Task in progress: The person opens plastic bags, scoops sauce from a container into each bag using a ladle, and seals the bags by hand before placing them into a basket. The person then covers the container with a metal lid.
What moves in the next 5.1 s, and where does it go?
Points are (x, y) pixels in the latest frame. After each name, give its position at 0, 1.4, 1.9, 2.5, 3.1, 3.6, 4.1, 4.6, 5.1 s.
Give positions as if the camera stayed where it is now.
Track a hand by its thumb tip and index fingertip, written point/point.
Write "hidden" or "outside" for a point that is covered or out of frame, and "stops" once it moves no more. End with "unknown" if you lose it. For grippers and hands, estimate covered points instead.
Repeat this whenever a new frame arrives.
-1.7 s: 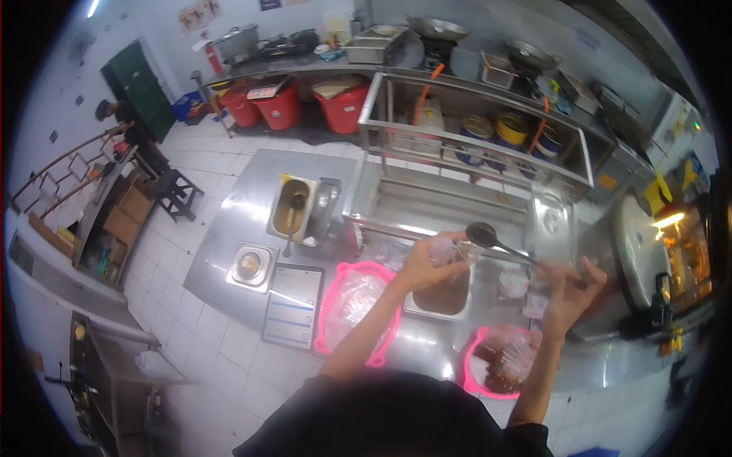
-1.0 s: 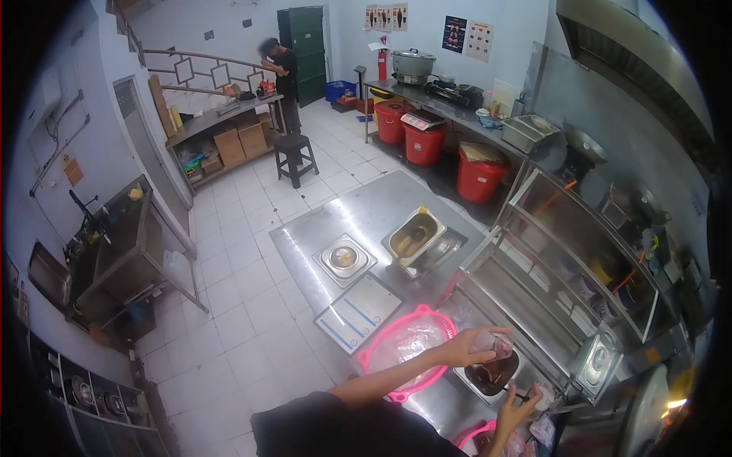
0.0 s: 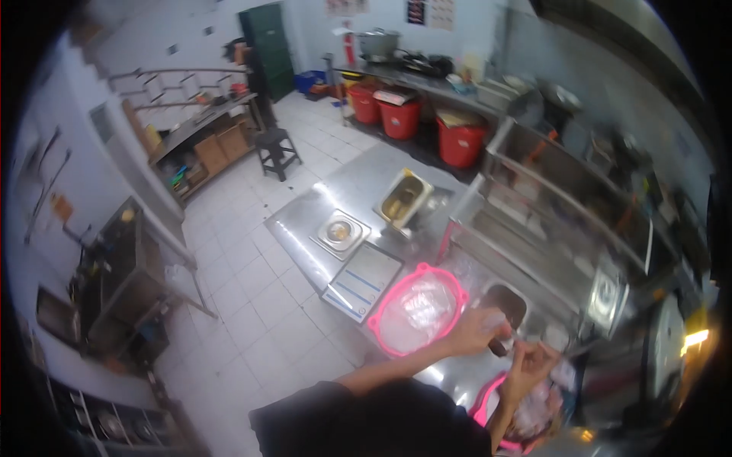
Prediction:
small clear plastic bag: hidden (495, 376) (507, 366) (516, 380) (514, 384) (517, 386) (520, 386) (514, 402) (503, 347)
bunch of empty clear plastic bags: (492, 323) (479, 381) hidden hidden hidden hidden hidden hidden hidden
left hand: (504, 328)/(503, 327) (506, 354)/(508, 362) (499, 343)/(502, 340) (508, 379)/(500, 377) (513, 376)/(513, 372) (516, 391)/(514, 385) (523, 390)/(524, 380) (497, 414)/(530, 403) (496, 363)/(520, 343)
right hand: (520, 342)/(539, 339) (495, 374)/(518, 365) (526, 381)/(544, 379) (515, 394)/(541, 391) (514, 395)/(540, 395) (517, 404)/(540, 395) (523, 404)/(543, 401) (511, 416)/(552, 409) (529, 371)/(554, 376)

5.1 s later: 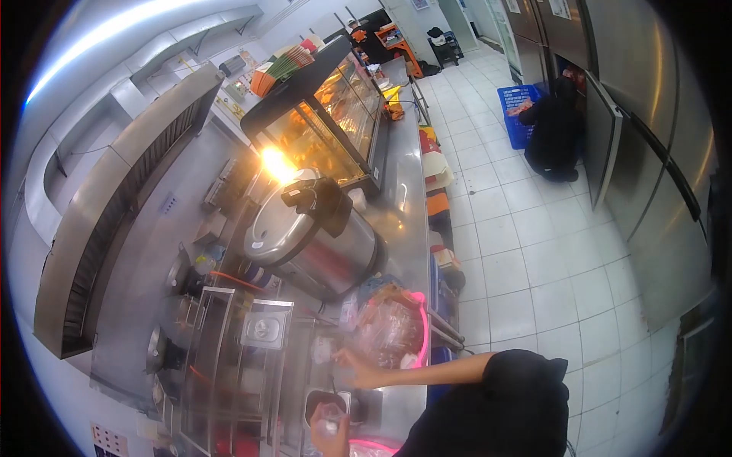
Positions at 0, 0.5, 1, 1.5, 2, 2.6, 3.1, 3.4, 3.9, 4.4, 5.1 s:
black ladle: (334, 385) (325, 390) (333, 391) (344, 389) (320, 385) (276, 377) (259, 393) (266, 392) (311, 375) hidden hidden
small clear plastic bag: (331, 419) (312, 451) outside outside (314, 442) (289, 416) (285, 416) (283, 418) (292, 426) (320, 398) (360, 369)
left hand: (347, 416)/(322, 407) (324, 442)/(302, 436) (331, 455)/(306, 451) outside (321, 437)/(299, 440) (297, 412)/(279, 405) (288, 408)/(270, 405) (287, 413)/(270, 410) (299, 421)/(280, 420) (324, 394)/(308, 392) (357, 375)/(357, 377)
right hand: (342, 378)/(334, 352) (325, 398)/(319, 374) (333, 394)/(319, 379) (334, 385)/(331, 368) (307, 368)/(306, 350) (263, 358)/(259, 337) (255, 383)/(240, 367) (261, 382)/(247, 367) (301, 367)/(300, 349) (325, 387)/(311, 375) (364, 360)/(357, 343)

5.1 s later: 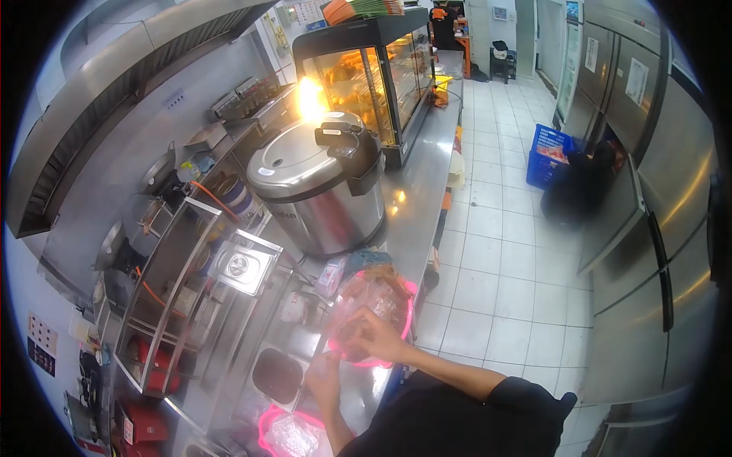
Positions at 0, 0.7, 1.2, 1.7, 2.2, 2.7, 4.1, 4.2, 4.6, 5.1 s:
small clear plastic bag: (341, 347) (375, 365) (352, 334) (346, 336) hidden hidden hidden hidden hidden hidden
small clear plastic bag: hidden hidden hidden hidden (324, 388) (281, 383) (285, 404) (287, 403) (286, 402) (269, 410)
bunch of empty clear plastic bags: hidden (364, 379) (340, 401) (339, 401) (332, 399) hidden (289, 413) (288, 414) (282, 410) (270, 425)
left hand: (334, 351)/(332, 353) (375, 370)/(373, 372) (313, 384)/(332, 377) (311, 383)/(327, 374) (295, 385)/(312, 368) (267, 408)/(277, 397) (287, 408)/(284, 411) (288, 410)/(283, 414) (282, 403)/(268, 403) (280, 414)/(257, 408)
right hand: (350, 340)/(349, 320) (386, 360)/(374, 346) (346, 337)/(338, 322) (343, 333)/(324, 329) (324, 384)/(300, 350) (295, 377)/(282, 353) (286, 397)/(271, 393) (287, 391)/(270, 386) (298, 393)/(272, 386) (290, 382)/(266, 369)

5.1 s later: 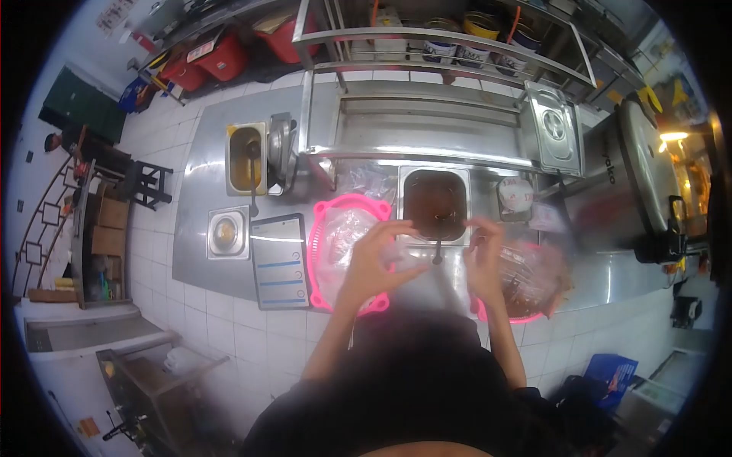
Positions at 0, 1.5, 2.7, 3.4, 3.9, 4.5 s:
black ladle: (438, 244) (487, 203) (527, 208) (498, 200) (481, 218) (463, 237)
small clear plastic bag: (421, 248) (405, 212) (456, 192) (429, 202) (470, 256) (511, 297)
bunch of empty clear plastic bags: (397, 256) (392, 217) (431, 191) (406, 210) (431, 242) (483, 297)
left hand: (422, 263)/(414, 229) (414, 222)/(408, 188) (465, 203)/(462, 166) (436, 216)/(432, 180) (458, 245)/(465, 240) (504, 303)/(503, 298)
right hand: (463, 252)/(472, 219) (535, 197)/(547, 191) (583, 256)/(631, 266) (543, 208)/(555, 202) (488, 252)/(517, 227) (518, 308)/(537, 298)

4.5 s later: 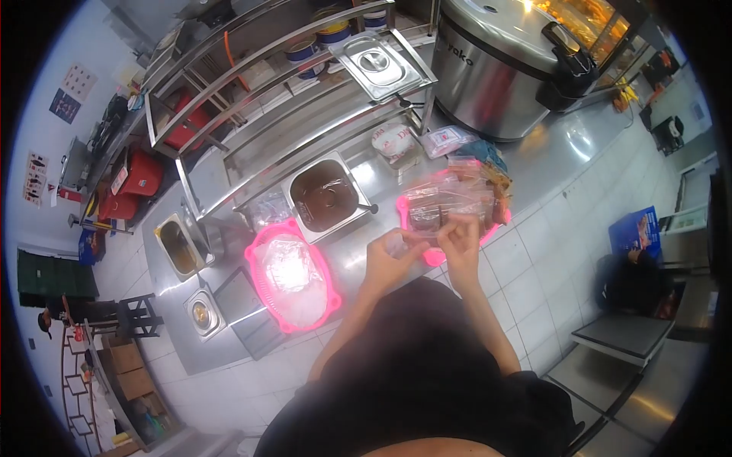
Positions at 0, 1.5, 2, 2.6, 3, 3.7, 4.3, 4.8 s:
black ladle: (360, 207) (360, 207) (360, 207) (360, 207) hidden hidden hidden (343, 182)
small clear plastic bag: hidden (339, 224) (333, 209) (317, 226) (345, 219) (336, 214) (326, 235) (283, 247)
bunch of empty clear plastic bags: (395, 244) (320, 229) (315, 224) hidden hidden hidden hidden (275, 254)
left hand: (420, 238)/(418, 235) (317, 217)/(327, 207) (320, 206)/(333, 213) (288, 213)/(297, 217) (353, 222)/(344, 219) (336, 225)/(327, 225) (339, 242)/(320, 212) (300, 247)/(281, 223)
right hand: (437, 234)/(451, 214) (350, 214)/(356, 188) (332, 235)/(332, 201) (338, 223)/(349, 182) (351, 219)/(360, 179) (343, 214)/(333, 198) (342, 233)/(324, 210) (358, 196)/(343, 177)

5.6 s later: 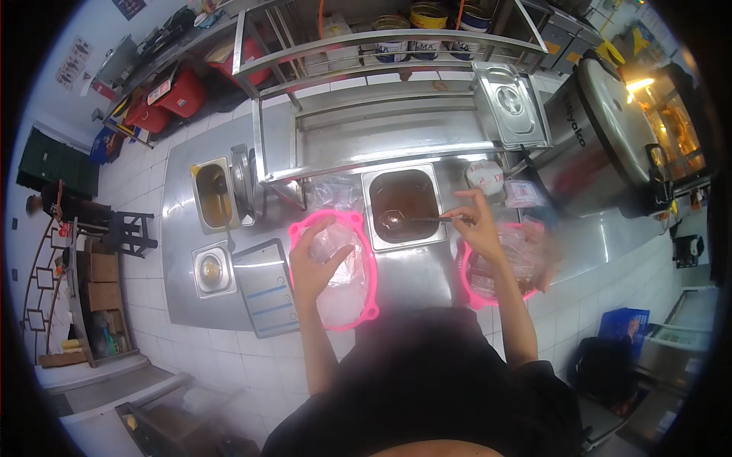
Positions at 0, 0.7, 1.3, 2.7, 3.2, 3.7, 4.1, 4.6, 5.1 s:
black ladle: (424, 219) (486, 192) (485, 176) hidden (376, 240) stops
small clear plastic bag: (334, 244) (417, 212) (419, 200) (431, 245) (494, 289) (501, 315) (496, 289) stops
bunch of empty clear plastic bags: (321, 249) (399, 215) (395, 204) (392, 253) (466, 286) hidden hidden hidden hidden
left hand: (350, 246)/(331, 216) (425, 224)/(417, 190) (429, 212)/(417, 172) (416, 242)/(428, 231) (488, 279)/(486, 279) (497, 307)/(490, 300) (495, 263)/(484, 258) (486, 287)/(472, 276) (483, 293)/(475, 277)
right hand: (455, 218)/(458, 193) (530, 199)/(544, 165) (549, 199)/(572, 176) (456, 240)/(483, 207) (508, 287)/(532, 265) (509, 324)/(523, 303) (505, 304)/(517, 283) (522, 311)/(528, 289) (516, 311)/(522, 289)

